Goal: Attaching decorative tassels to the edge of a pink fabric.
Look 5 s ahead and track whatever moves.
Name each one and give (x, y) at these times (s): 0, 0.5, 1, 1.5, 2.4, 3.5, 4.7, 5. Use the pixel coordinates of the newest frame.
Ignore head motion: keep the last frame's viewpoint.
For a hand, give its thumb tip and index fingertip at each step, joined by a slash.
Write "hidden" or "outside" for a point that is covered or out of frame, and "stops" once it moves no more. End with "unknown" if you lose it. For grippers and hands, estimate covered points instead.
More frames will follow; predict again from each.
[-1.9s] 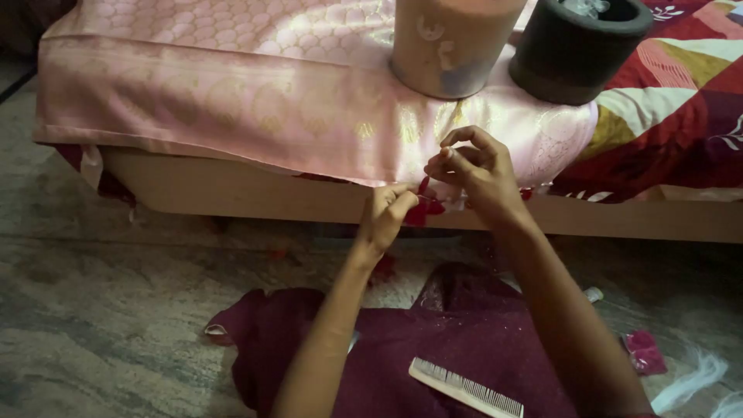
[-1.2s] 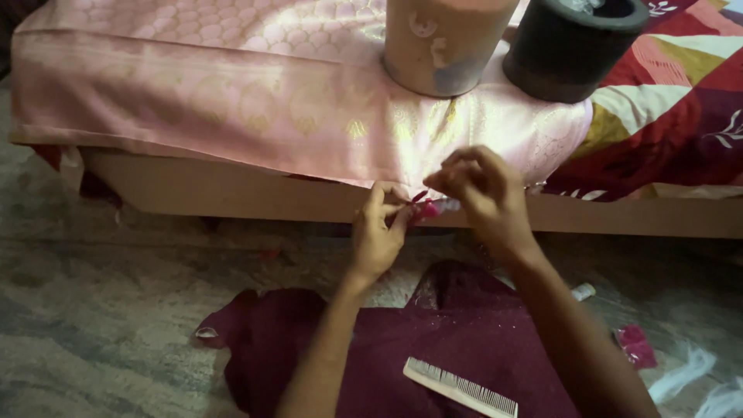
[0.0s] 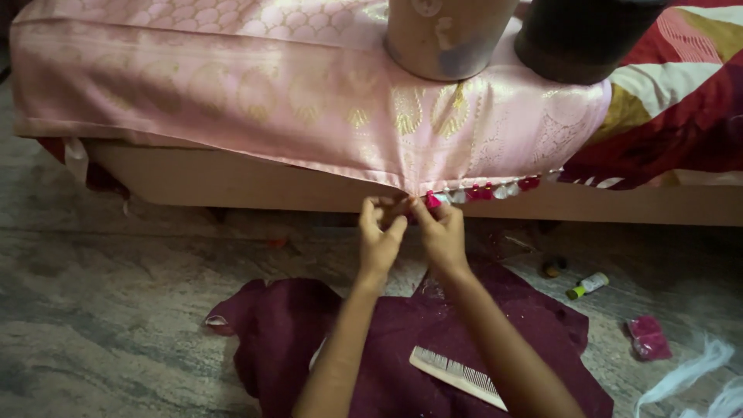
cream plastic comb: (463, 376) (463, 376) (463, 376) (463, 376) (445, 257) (481, 236) (459, 379) (459, 379)
left hand: (404, 215)/(395, 203) (409, 210)/(406, 203) (397, 183)/(405, 196) (401, 189)/(408, 195) (398, 185)/(407, 193) (404, 191)/(404, 205) (402, 212)/(406, 206) (398, 223)/(387, 210)
right hand: (414, 203)/(404, 204) (429, 206)/(424, 197) (412, 205)/(402, 204) (401, 205)/(393, 197) (456, 258)/(437, 252) (447, 209)/(448, 229) (417, 209)/(409, 205) (401, 198)/(390, 204)

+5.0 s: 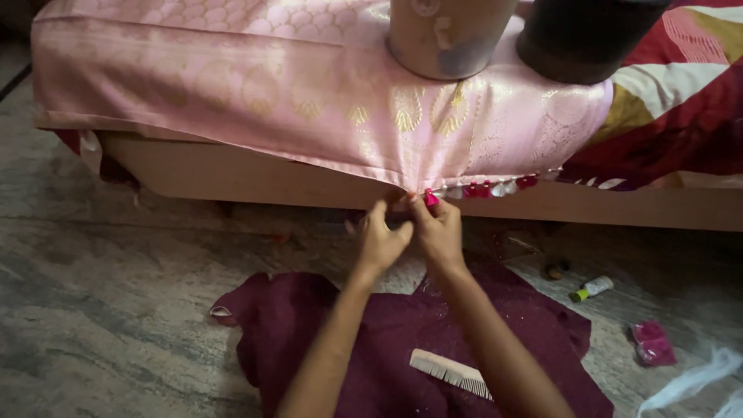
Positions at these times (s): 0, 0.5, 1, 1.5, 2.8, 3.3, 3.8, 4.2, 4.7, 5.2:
left hand: (409, 220)/(399, 207) (411, 199)/(419, 202) (411, 200)/(410, 202) (409, 200)/(409, 201) (413, 203)/(414, 203) (409, 198)/(406, 196) stops
right hand: (413, 196)/(402, 201) (411, 209)/(400, 199) (463, 202)/(464, 197) (451, 102)/(458, 95) (441, 234)/(435, 233) unknown

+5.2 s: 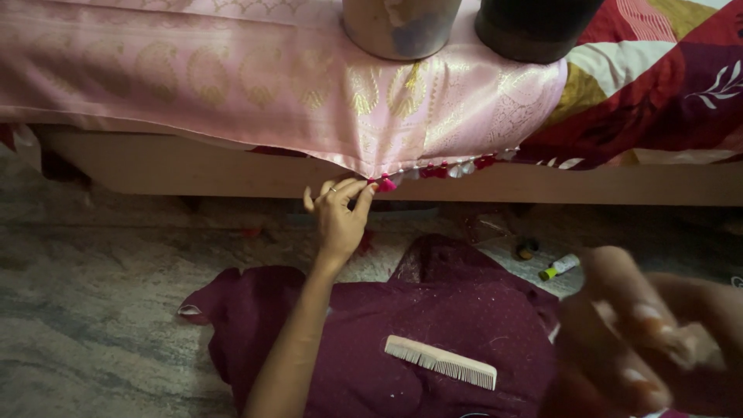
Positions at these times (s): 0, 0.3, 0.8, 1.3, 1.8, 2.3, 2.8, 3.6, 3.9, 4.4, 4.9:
left hand: (373, 187)/(373, 190) (374, 187)/(373, 190) (373, 186)/(373, 186) (375, 187)/(376, 189) (371, 191)/(381, 191) (377, 191)/(388, 191) (374, 189)/(378, 188) (373, 191)/(382, 190) (375, 191)/(380, 190) (371, 191)/(369, 189) (371, 190)/(382, 192)
right hand: (731, 374)/(702, 359) outside/(708, 332) (716, 392)/(669, 364) outside (379, 186)/(376, 186) (387, 194)/(385, 188) (357, 162)/(359, 159) (385, 194)/(377, 179) (403, 193)/(393, 188) (349, 175)/(351, 168) (385, 194)/(378, 183)

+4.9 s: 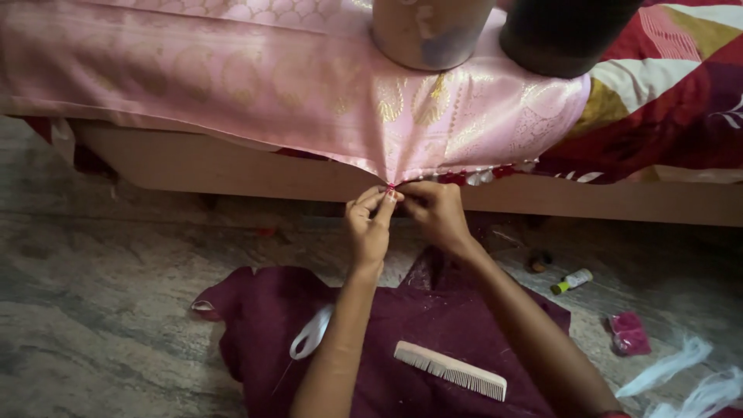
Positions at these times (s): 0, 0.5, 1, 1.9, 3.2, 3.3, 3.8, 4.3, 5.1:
magenta thread tassel: (390, 188) (390, 189) (390, 190) (395, 185) (405, 187) (409, 188) (406, 187) (403, 186) (404, 181)
left hand: (392, 195)/(402, 197) (393, 193)/(388, 188) (390, 197)/(392, 194) (391, 189)/(395, 197) (398, 188)/(397, 181) (402, 189)/(404, 181) (404, 190)/(401, 185) (394, 178)/(392, 181) (399, 181)/(400, 177)
right hand: (405, 199)/(398, 188) (379, 177)/(373, 175) (403, 194)/(396, 191) (412, 199)/(408, 188) (413, 195)/(411, 194) (416, 195)/(414, 192) (416, 194)/(411, 184) (417, 193)/(412, 193) (419, 180)/(418, 171)

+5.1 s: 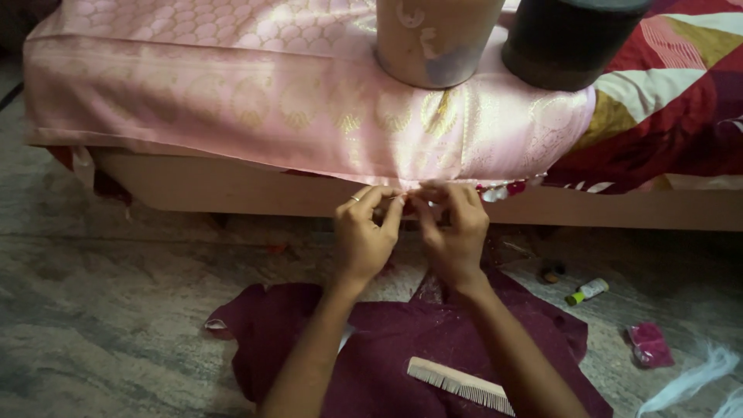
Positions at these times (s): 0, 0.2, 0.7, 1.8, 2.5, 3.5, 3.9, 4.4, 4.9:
black-handled scissors: hidden hidden hidden hidden outside (461, 278) (456, 274) (489, 265) (515, 226)
magenta thread tassel: (405, 199) hidden hidden (405, 199) (387, 188) (395, 189) (396, 196) stops
left hand: (400, 200)/(401, 195) (404, 197)/(400, 192) (399, 196)/(397, 188) (397, 169)/(399, 191) (394, 193)/(372, 190) (375, 195)/(382, 197) (379, 203)/(383, 207) (392, 208)/(377, 194) (395, 229)/(400, 228)
right hand: (420, 198)/(418, 189) (415, 194)/(415, 189) (413, 204)/(411, 195) (417, 185)/(417, 184) outside (498, 331)/(485, 327) (480, 320)/(481, 325) (495, 309)/(504, 305) (560, 251)/(567, 237)

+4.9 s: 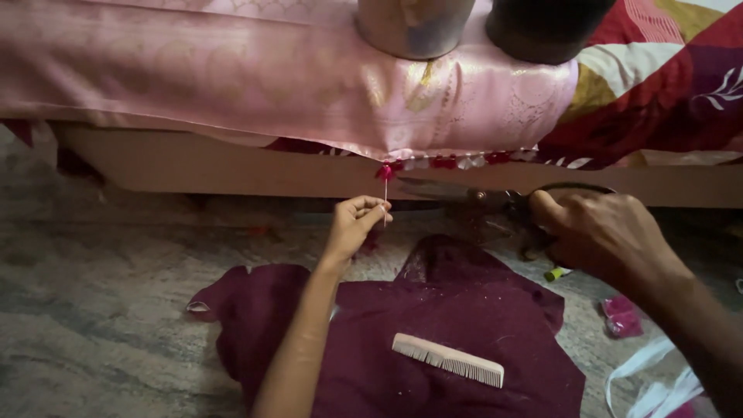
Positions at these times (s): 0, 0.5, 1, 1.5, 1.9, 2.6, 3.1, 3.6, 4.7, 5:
cream plastic comb: (448, 360) (448, 360) (448, 360) (448, 360) (448, 360) (448, 360) (448, 360) (448, 360) (459, 348) (457, 207)
black-handled scissors: (502, 200) (499, 191) (494, 193) (487, 183) (485, 182) (477, 184) (480, 210) (441, 417) stops
long sewing needle: (385, 203) (385, 202) (382, 202) (377, 201) (369, 205) (377, 205) (376, 202) (410, 265) (408, 318) (408, 335)
left hand: (384, 206)/(389, 205) (384, 204)/(389, 203) (381, 203)/(386, 203) (374, 209)/(376, 208) (364, 208)/(370, 204) (371, 211)/(377, 208) (367, 207)/(375, 203) (398, 267)/(399, 266) (363, 154)/(368, 158) (373, 161)/(380, 167)
right hand: (544, 223)/(551, 210) (554, 215)/(540, 196) (540, 215)/(540, 201) (544, 188)/(536, 177) (556, 194)/(524, 167) (529, 187)/(502, 164) (516, 214)/(514, 207) (478, 395)/(475, 390) (442, 329)/(432, 322) (435, 216)/(421, 206)

